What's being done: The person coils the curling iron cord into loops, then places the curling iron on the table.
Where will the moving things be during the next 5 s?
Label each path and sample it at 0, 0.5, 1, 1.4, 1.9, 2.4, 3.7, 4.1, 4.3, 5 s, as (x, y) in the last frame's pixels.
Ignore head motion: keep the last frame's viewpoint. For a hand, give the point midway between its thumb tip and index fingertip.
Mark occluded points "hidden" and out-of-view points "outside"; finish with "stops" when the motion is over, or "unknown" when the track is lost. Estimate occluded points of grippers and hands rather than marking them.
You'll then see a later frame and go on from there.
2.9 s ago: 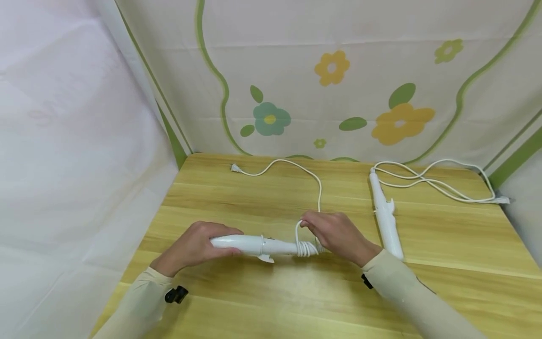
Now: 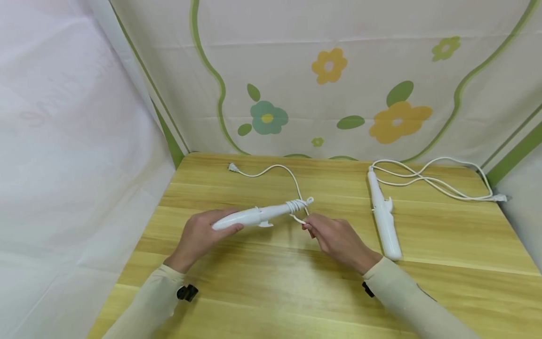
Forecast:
white curling iron with cord: (261, 215) (267, 237) (269, 247) (269, 250) (268, 232) (266, 221) (244, 196) (256, 207) (262, 214) (267, 243)
left hand: (238, 221) (245, 239) (244, 248) (240, 249) (238, 234) (239, 225) (217, 209) (232, 218) (238, 223) (243, 245)

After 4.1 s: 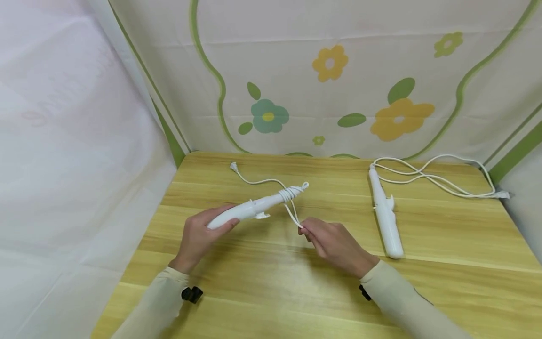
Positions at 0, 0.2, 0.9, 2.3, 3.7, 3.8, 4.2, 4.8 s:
white curling iron with cord: (257, 205) (263, 213) (268, 242) (271, 228) (248, 196) (250, 199) (257, 206) (262, 227)
left hand: (234, 217) (239, 222) (245, 244) (241, 231) (222, 210) (225, 211) (232, 217) (238, 233)

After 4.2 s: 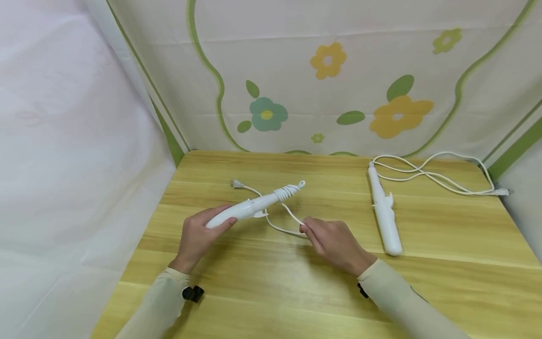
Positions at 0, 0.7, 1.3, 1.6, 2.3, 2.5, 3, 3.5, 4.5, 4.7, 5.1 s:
white curling iron with cord: (256, 204) (260, 225) (264, 245) (261, 239) (260, 238) (261, 241) (269, 248) (272, 249) (268, 239) (267, 222) (270, 214)
left hand: (231, 215) (237, 232) (240, 246) (237, 241) (235, 240) (236, 241) (243, 248) (246, 247) (236, 237) (236, 227) (239, 221)
right hand: (304, 233) (304, 230) (300, 235) (301, 234) (304, 223) (305, 222) (301, 232) (299, 235) (299, 233) (296, 234) (294, 229)

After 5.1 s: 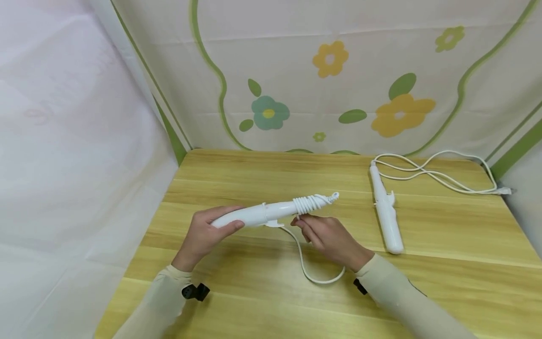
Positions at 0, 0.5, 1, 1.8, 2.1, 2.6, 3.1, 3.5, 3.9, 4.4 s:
white curling iron with cord: (271, 212) (256, 193) (256, 193) (271, 213) (270, 218) (269, 223) (268, 196) (270, 188) (263, 180) (258, 182)
left hand: (241, 219) (230, 204) (232, 205) (248, 216) (246, 220) (241, 222) (240, 202) (243, 196) (238, 191) (235, 195)
right hand: (296, 227) (300, 227) (301, 215) (301, 192) (301, 194) (299, 203) (300, 202) (298, 198) stops

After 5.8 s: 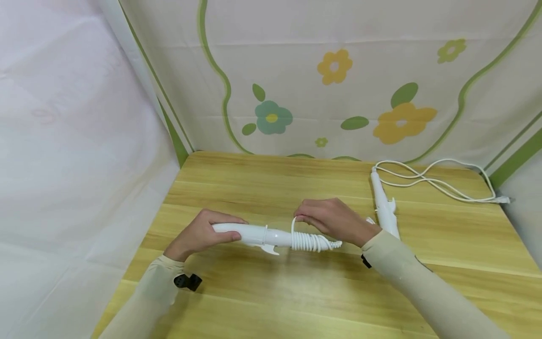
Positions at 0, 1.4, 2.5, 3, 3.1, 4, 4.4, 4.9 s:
white curling iron with cord: (271, 236) (258, 190) (272, 240) (272, 247) (273, 247) (264, 202) (269, 209) (271, 210)
left hand: (242, 233) (232, 201) (248, 238) (245, 241) (244, 241) (236, 212) (244, 217) (246, 220)
right hand: (296, 222) (297, 221) (297, 233) (293, 240) (292, 241) (290, 231) (298, 236) (302, 230)

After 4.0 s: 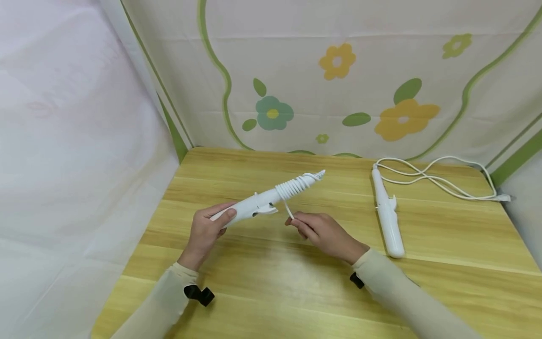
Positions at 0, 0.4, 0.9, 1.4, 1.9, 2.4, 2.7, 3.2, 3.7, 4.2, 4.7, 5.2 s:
white curling iron with cord: (264, 199) (270, 206) (271, 207) (277, 229) (275, 251) (275, 251) (275, 245) (275, 228) (277, 211) (280, 214) (283, 218) (282, 209)
left hand: (236, 209) (245, 214) (246, 217) (252, 233) (249, 247) (246, 245) (244, 239) (243, 227) (251, 220) (255, 224) (259, 227) (257, 222)
right hand: (290, 228) (298, 233) (303, 227) (300, 228) (292, 246) (290, 246) (293, 240) (292, 242) (295, 232) (297, 235) (299, 232) (293, 219)

